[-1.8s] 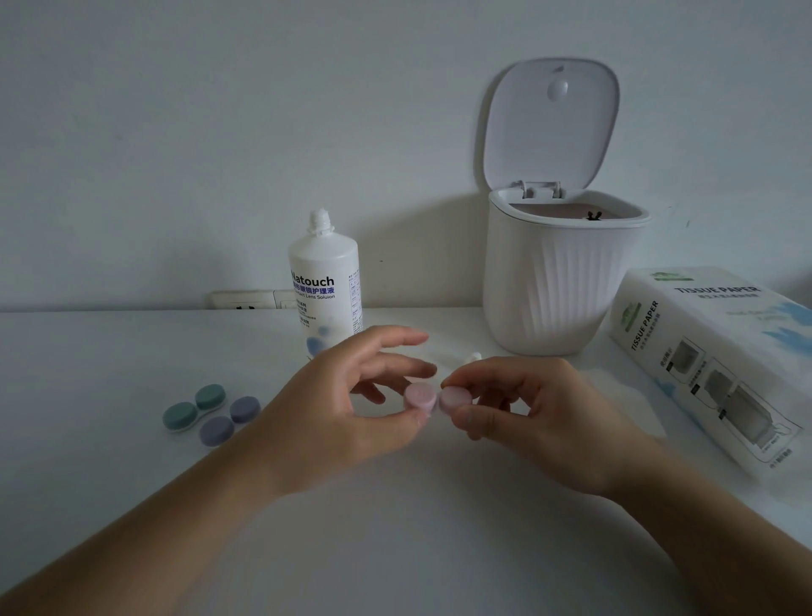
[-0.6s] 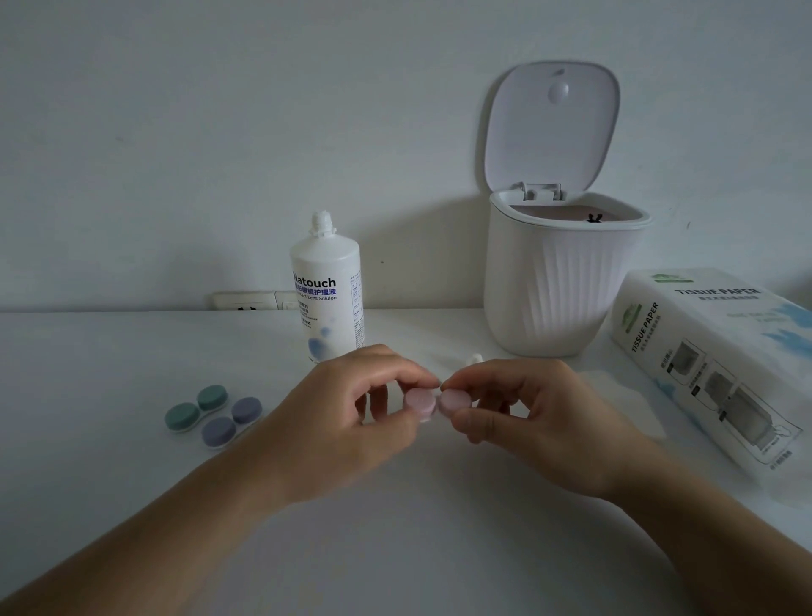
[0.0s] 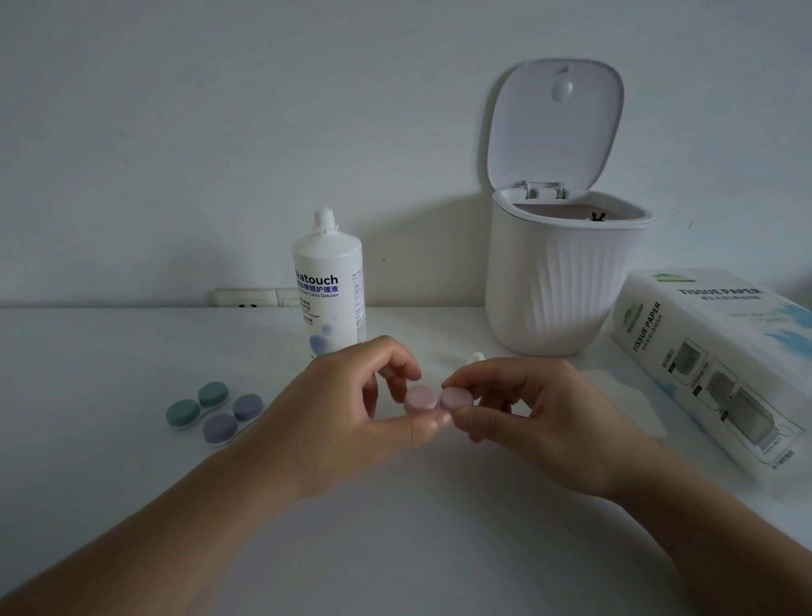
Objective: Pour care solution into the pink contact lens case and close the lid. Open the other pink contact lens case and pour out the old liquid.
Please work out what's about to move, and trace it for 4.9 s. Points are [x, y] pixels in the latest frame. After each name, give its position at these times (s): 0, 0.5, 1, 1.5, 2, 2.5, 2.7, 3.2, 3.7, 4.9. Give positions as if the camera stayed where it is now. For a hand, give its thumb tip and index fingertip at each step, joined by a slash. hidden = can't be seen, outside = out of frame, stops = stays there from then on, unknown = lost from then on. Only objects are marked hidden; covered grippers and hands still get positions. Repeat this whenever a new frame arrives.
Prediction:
light pink contact lens case: [439, 400] [438, 400] [433, 418] [449, 393] [449, 381] stops
white contact lens case base: hidden hidden hidden hidden [284, 449] [276, 440] [299, 439] [431, 442] [437, 453] [439, 459]
coral pink lens case cap: hidden hidden hidden hidden hidden [293, 425] [315, 426] [447, 434] [452, 444] [455, 452]
coral pink lens case cap: hidden hidden hidden hidden hidden hidden [280, 437] [415, 435] [420, 444] [423, 452]
left hand: [440, 418]/[417, 386] [439, 417]/[413, 404] [434, 434]/[417, 423] [416, 422]/[401, 395] [368, 396]/[358, 388] [281, 449]/[266, 439] [307, 456]/[285, 438] [433, 451]/[426, 428] [439, 466]/[428, 439] [442, 473]/[434, 446]
right hand: [453, 413]/[445, 394] [453, 415]/[443, 393] [449, 438]/[440, 421] [458, 397]/[459, 391] [455, 377]/[457, 351] [459, 371]/[466, 369] [459, 374]/[466, 375] [438, 437]/[441, 408] [444, 450]/[451, 441] [453, 456]/[444, 445]

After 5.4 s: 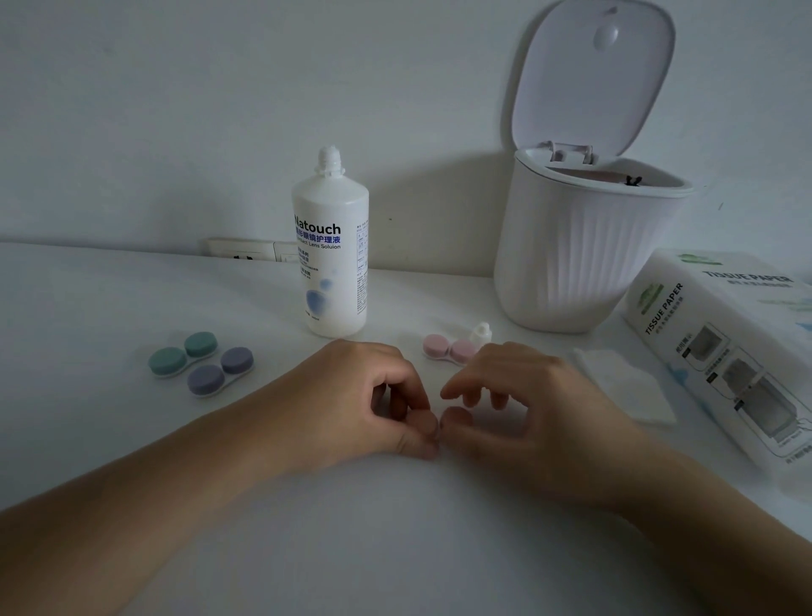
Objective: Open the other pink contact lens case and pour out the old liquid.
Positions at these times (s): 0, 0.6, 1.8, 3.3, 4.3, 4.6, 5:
left hand: [440, 453]/[431, 417] [441, 450]/[434, 417] [440, 452]/[431, 417] [446, 447]/[450, 390] [430, 433]/[450, 395] [442, 459]/[454, 389] [438, 434]/[457, 391]
right hand: [446, 424]/[442, 405] [451, 442]/[427, 400] [456, 445]/[447, 395] [454, 436]/[455, 415] stops

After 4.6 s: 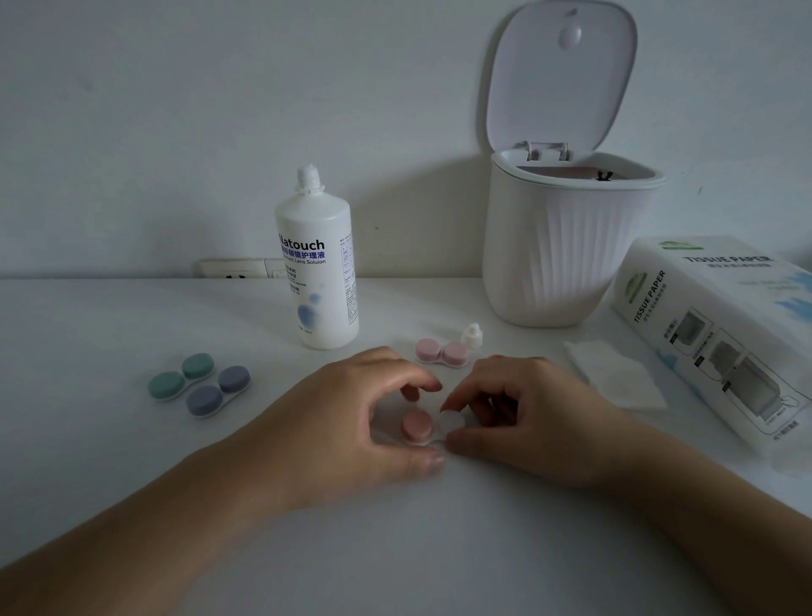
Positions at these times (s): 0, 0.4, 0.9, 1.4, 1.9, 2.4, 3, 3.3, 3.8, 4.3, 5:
white contact lens case base: [434, 428] [434, 425] [434, 428] [433, 427] [429, 423] [426, 408] [446, 359] [471, 245] [545, 131] [555, 143] [584, 138]
coral pink lens case cap: [416, 424] [416, 418] [385, 382] stops
white tissue: [617, 375] [617, 375] [617, 375] [617, 375] [617, 375] [590, 363] [611, 331] [624, 324] [608, 328] [615, 326] [617, 326]
left hand: [437, 461]/[446, 391] [432, 437]/[448, 393] [397, 394]/[392, 376] [415, 446]/[425, 409] [432, 445]/[423, 418] [417, 424]/[417, 407] [437, 371]/[430, 353] [468, 255]/[460, 249] [542, 131]/[532, 126] [552, 118]/[552, 142] [556, 91]/[559, 131]
right hand: [447, 442]/[451, 417] [447, 441]/[449, 416] [449, 441]/[447, 419] [450, 439]/[446, 416] [458, 418]/[452, 384] [594, 358]/[590, 368] [612, 312]/[595, 325] [611, 312]/[610, 331] [600, 316]/[584, 342] [600, 315]/[597, 338] [601, 315]/[601, 341]

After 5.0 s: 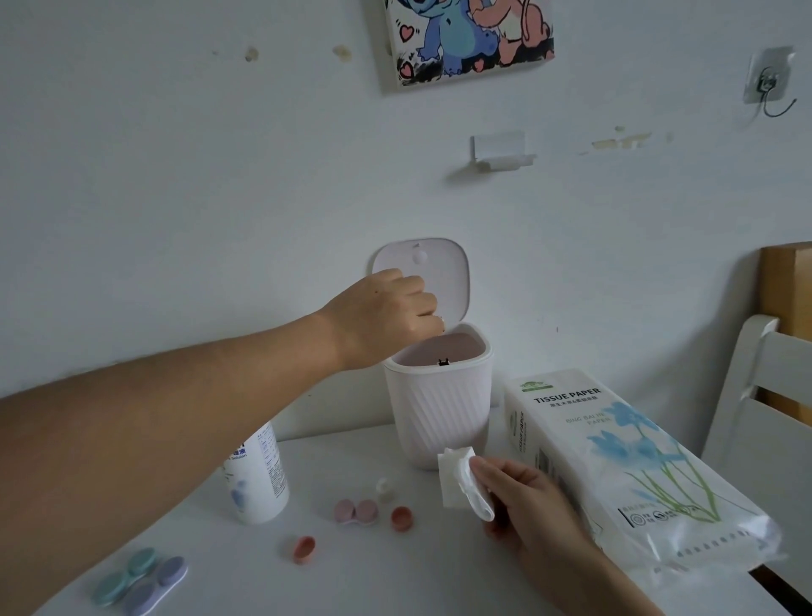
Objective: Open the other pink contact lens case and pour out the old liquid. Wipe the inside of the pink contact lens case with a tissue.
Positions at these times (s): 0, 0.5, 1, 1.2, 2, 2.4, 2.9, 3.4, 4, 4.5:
white contact lens case base: [427, 335] [437, 335] [393, 327] [375, 409] [328, 513] [327, 522] [336, 540] [333, 546] [331, 539] [333, 547]
white tissue: [463, 481] [462, 482] [461, 483] [455, 482] [351, 506] [343, 538] [353, 536] [348, 543] [347, 548] [336, 581]
left hand: [399, 311]/[410, 333] [407, 323]/[408, 342] [390, 338]/[387, 324] [372, 431]/[367, 408] [333, 534]/[327, 498] [335, 535]/[340, 500] [352, 563]/[325, 536] [354, 568]/[322, 544] [351, 557]/[323, 532] [335, 549]/[336, 529]
right hand: [467, 465]/[466, 490] [466, 466]/[464, 489] [467, 467]/[464, 493] [462, 463]/[465, 498] [365, 498]/[354, 520] [345, 525]/[351, 557] [358, 514]/[367, 553] [349, 522]/[364, 556] [348, 525]/[364, 563] [340, 564]/[351, 592]

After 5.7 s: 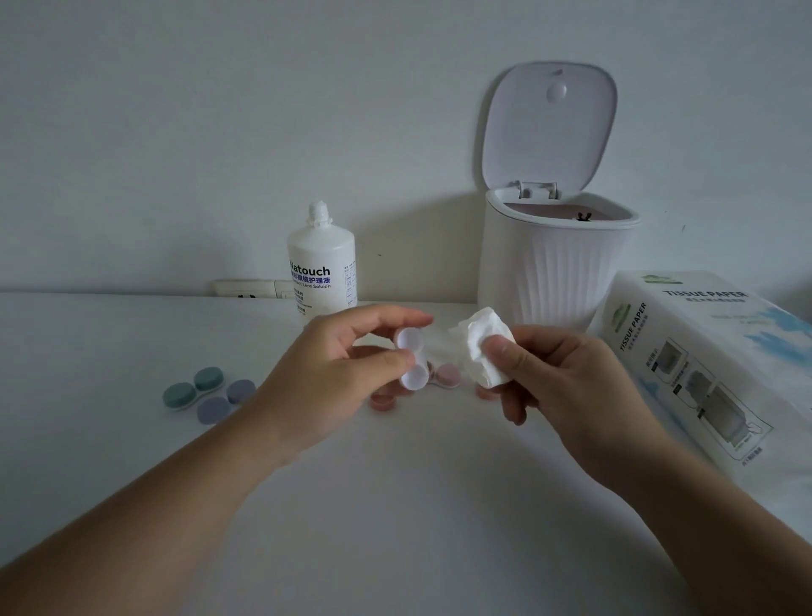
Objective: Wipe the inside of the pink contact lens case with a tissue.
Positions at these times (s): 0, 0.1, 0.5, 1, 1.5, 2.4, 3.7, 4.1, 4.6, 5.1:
white contact lens case base: [412, 358] [417, 365] [440, 387] [437, 378] [453, 386] [436, 388] [428, 350] [426, 347] [423, 350] [440, 363]
white tissue: [482, 347] [479, 348] [463, 383] [459, 400] [473, 378] [459, 414] [501, 350] [573, 385] [536, 412] hidden
left hand: [410, 357]/[433, 321] [419, 366]/[444, 321] [442, 393]/[452, 371] [440, 386]/[459, 353] [461, 407]/[444, 383] [433, 397]/[450, 372] [430, 369]/[414, 348] [434, 356]/[413, 345] [429, 355]/[418, 333] [426, 353]/[411, 324]
right hand: [490, 339]/[478, 364] [491, 337]/[472, 364] [457, 377]/[449, 398] [447, 391]/[464, 424] [468, 368]/[472, 412] [447, 404]/[464, 441] [508, 346]/[499, 361] [579, 377]/[592, 403] [450, 367]/[438, 326] [449, 376]/[444, 360]

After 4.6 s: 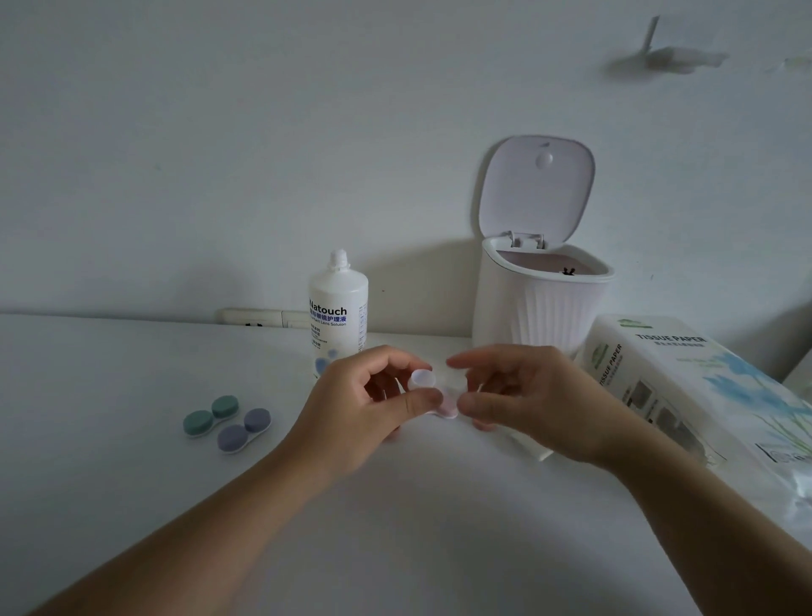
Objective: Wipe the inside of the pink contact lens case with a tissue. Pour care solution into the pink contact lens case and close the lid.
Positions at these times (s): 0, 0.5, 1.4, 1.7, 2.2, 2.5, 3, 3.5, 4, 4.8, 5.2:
white contact lens case base: [434, 387] [447, 398] [452, 402] [450, 403] [456, 392] [456, 393] [457, 392] [454, 397] [454, 398] [449, 404] [448, 407]
care solution bottle: [339, 318] [339, 318] [341, 325] [342, 326] [370, 341] [367, 340] [368, 346] [369, 355] [363, 356] [365, 350] [365, 349]
left hand: [440, 392]/[428, 371] [435, 389]/[421, 362] [368, 353]/[334, 306] [367, 350]/[342, 318] [382, 388]/[358, 321] [390, 385]/[367, 319] [381, 380]/[371, 320] [373, 394]/[371, 326] [362, 382]/[363, 323] [347, 370]/[365, 320] [349, 364]/[364, 317]
right hand: [460, 405]/[446, 365] [454, 410]/[450, 395] [459, 409]/[455, 407] [456, 408]/[452, 403] [472, 410]/[456, 384] [470, 406]/[458, 392] [469, 403]/[460, 391] [464, 412]/[456, 393] [463, 411]/[455, 394] [456, 414]/[453, 403] [456, 421]/[451, 405]

